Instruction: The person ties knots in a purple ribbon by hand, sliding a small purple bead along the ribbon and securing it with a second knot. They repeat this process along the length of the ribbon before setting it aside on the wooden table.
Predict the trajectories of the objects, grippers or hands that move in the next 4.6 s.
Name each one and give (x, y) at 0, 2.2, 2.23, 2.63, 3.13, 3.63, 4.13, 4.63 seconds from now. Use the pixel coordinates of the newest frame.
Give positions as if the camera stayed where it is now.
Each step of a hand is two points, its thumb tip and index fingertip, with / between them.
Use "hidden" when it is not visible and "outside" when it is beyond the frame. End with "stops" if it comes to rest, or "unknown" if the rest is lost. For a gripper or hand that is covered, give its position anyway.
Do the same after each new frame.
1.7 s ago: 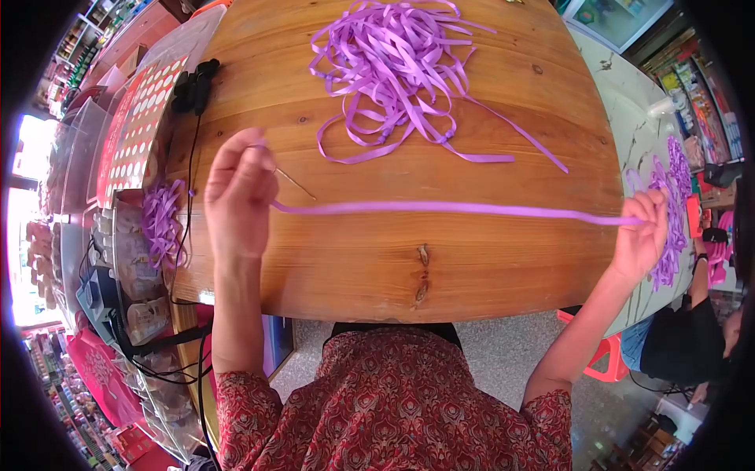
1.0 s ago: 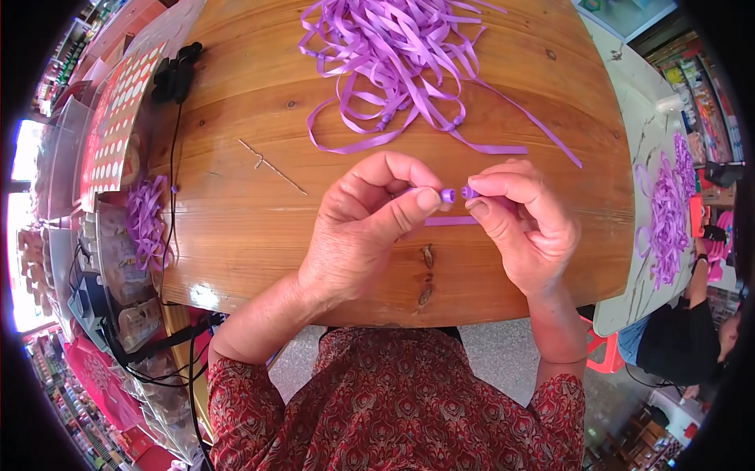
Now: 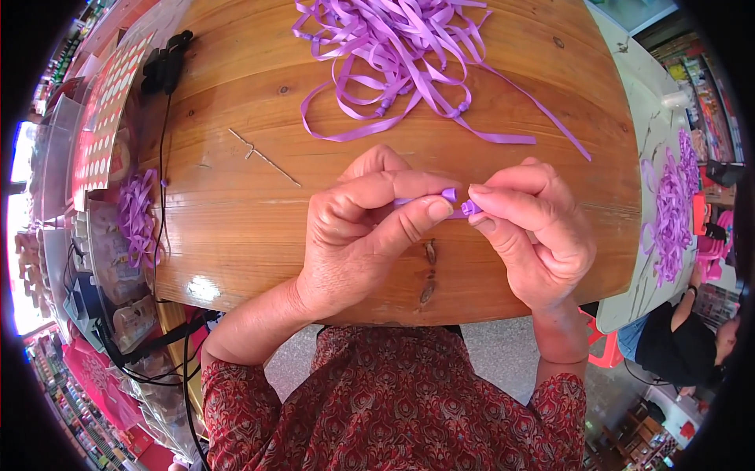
purple ribbon with bead clasp: (458, 212) (467, 232) (467, 232) (466, 238) (473, 254) (478, 243) (473, 234) (471, 244)
left hand: (443, 211)/(454, 187) (450, 240)/(456, 232) (450, 241)/(455, 232) (448, 243)/(453, 238) (453, 255)/(456, 256) (441, 227)/(455, 239) (456, 243)/(463, 229) (453, 249)/(461, 234)
right hand: (474, 217)/(476, 197) (464, 240)/(474, 221) (464, 240)/(473, 221) (459, 245)/(468, 224) (455, 263)/(474, 244) (460, 256)/(470, 227) (466, 247)/(473, 206) (467, 255)/(476, 215)

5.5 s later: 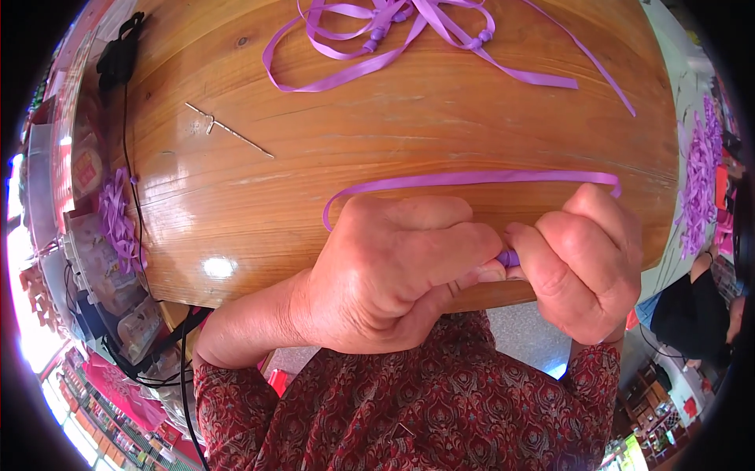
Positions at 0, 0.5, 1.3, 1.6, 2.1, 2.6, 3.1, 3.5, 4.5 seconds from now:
purple ribbon with bead clasp: (506, 257) (498, 211) (691, 217) (716, 195) hidden hidden hidden hidden hidden
purple ribbon with small beads: (479, 40) (479, 40) (479, 40) (479, 40) (485, 42) (518, 190) (537, 111) (493, 197) (512, 164)
left hand: (475, 267)/(492, 257) (492, 252)/(512, 220) (417, 133)/(432, 125) (434, 128)/(445, 120) (445, 139)/(454, 130) (443, 169)/(453, 76) (346, 74)/(346, 48) (443, 143)/(470, 74) (470, 165)/(468, 162)
right hand: (522, 271)/(523, 231) (510, 248)/(521, 191) unknown

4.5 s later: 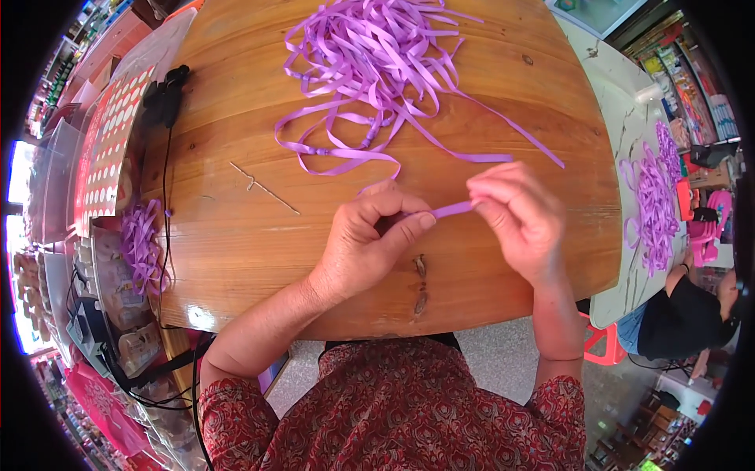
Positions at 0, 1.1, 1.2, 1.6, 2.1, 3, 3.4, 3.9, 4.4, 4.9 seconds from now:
purple ribbon with small beads: (448, 211) (441, 210) (445, 210) (439, 201) (430, 213) (433, 216) (438, 220) (442, 219) (438, 215) (445, 223)
left hand: (429, 220)/(428, 218) (428, 218)/(433, 204) (431, 221)/(436, 209) (436, 222)/(441, 208) (428, 220)/(432, 216) (434, 222)/(432, 217) (438, 230)/(435, 223) (440, 235)/(444, 223) (437, 229)/(440, 220) (442, 240)/(447, 226)
right hand: (474, 201)/(478, 186) (460, 241)/(446, 222) (459, 234)/(446, 209) (448, 219)/(440, 198) (440, 224)/(436, 200) (450, 230)/(459, 210) (459, 221)/(464, 220) (457, 224)/(457, 218) (456, 224)/(457, 216) (466, 223)/(472, 217)

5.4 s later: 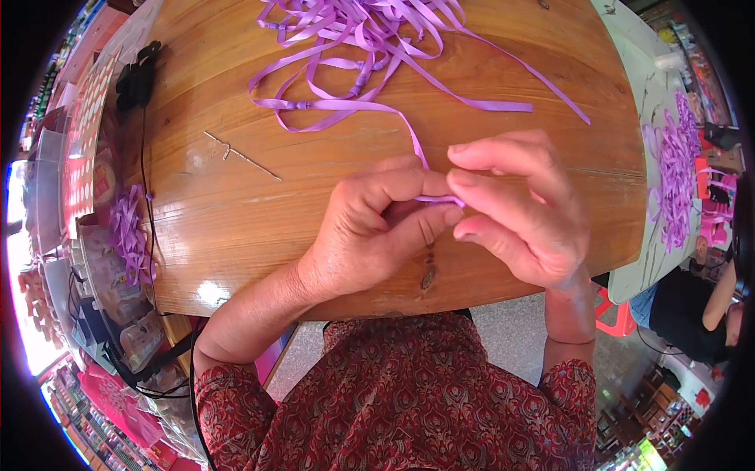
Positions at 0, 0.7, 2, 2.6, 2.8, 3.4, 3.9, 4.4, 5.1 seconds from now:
purple ribbon with small beads: (434, 198) (452, 194) (437, 177) (448, 191) (453, 208) (504, 173) (497, 190) (493, 151) (359, 161)
left hand: (451, 217)/(458, 198) (442, 197)/(450, 196) (417, 172)/(420, 187) (409, 188)/(442, 200) (403, 220)/(465, 204) (295, 135)/(341, 132) (417, 162)/(392, 79) (356, 141)/(360, 128) (498, 189)/(497, 190)
right hand: (463, 218)/(459, 165) (477, 194)/(482, 188) (473, 196)/(482, 186) (446, 216)/(442, 130) (418, 254)/(403, 197) (618, 190)/(618, 175) (566, 200)/(564, 181) (591, 177)/(595, 160) (538, 196)/(542, 176)

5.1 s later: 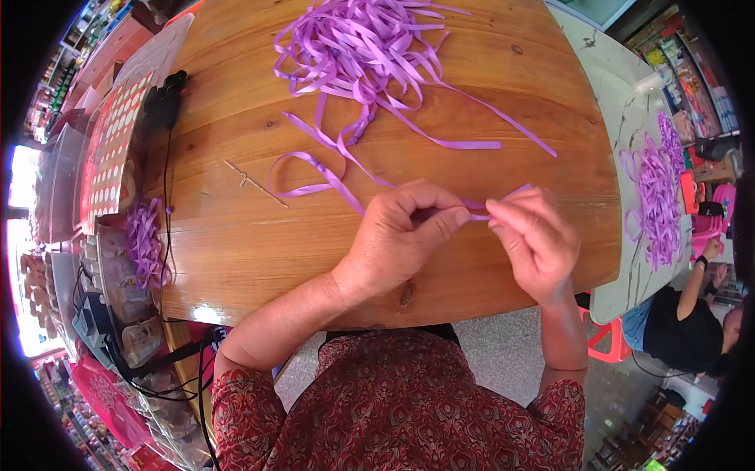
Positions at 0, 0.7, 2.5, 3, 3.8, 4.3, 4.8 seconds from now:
purple ribbon with small beads: (348, 194) (336, 196) (340, 194) (332, 197) (335, 197) (348, 190) (355, 188)
left hand: (461, 216)/(462, 217) (448, 214)/(453, 207) (452, 208)/(455, 207) (453, 212)/(452, 209) (445, 207)/(445, 200) (453, 213)/(453, 201) (447, 214)/(455, 202)
right hand: (496, 219)/(496, 201) (481, 238)/(477, 214) (466, 215)/(459, 194) (472, 218)/(467, 190) (467, 208)/(473, 196) (471, 213)/(469, 210) (473, 212)/(468, 209)

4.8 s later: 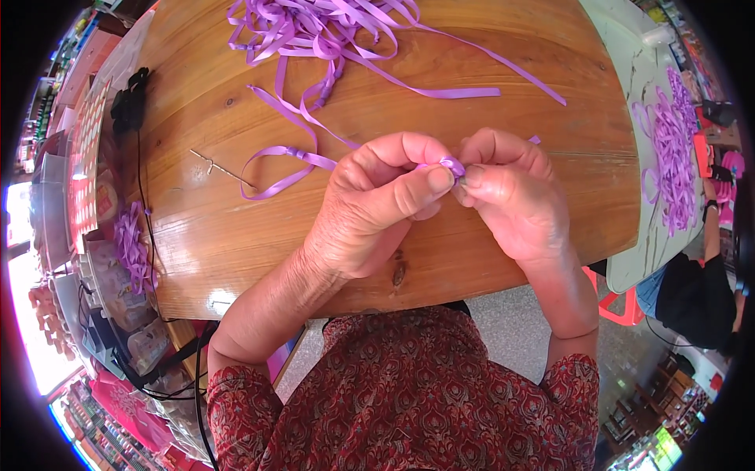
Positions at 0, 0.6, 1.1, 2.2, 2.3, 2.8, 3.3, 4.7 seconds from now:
left hand: (437, 182)/(447, 166) (440, 171)/(449, 157) (437, 176)/(449, 161) (439, 169)/(451, 162) (439, 169)/(451, 161) (441, 174)/(450, 164) (457, 193)/(460, 169) (453, 187)/(456, 166)
right hand: (471, 176)/(464, 172) (474, 173)/(481, 159) (465, 176)/(468, 162) (472, 174)/(479, 148) (471, 175)/(477, 152) (474, 176)/(477, 169) (484, 174)/(493, 167) (511, 168)/(513, 159)

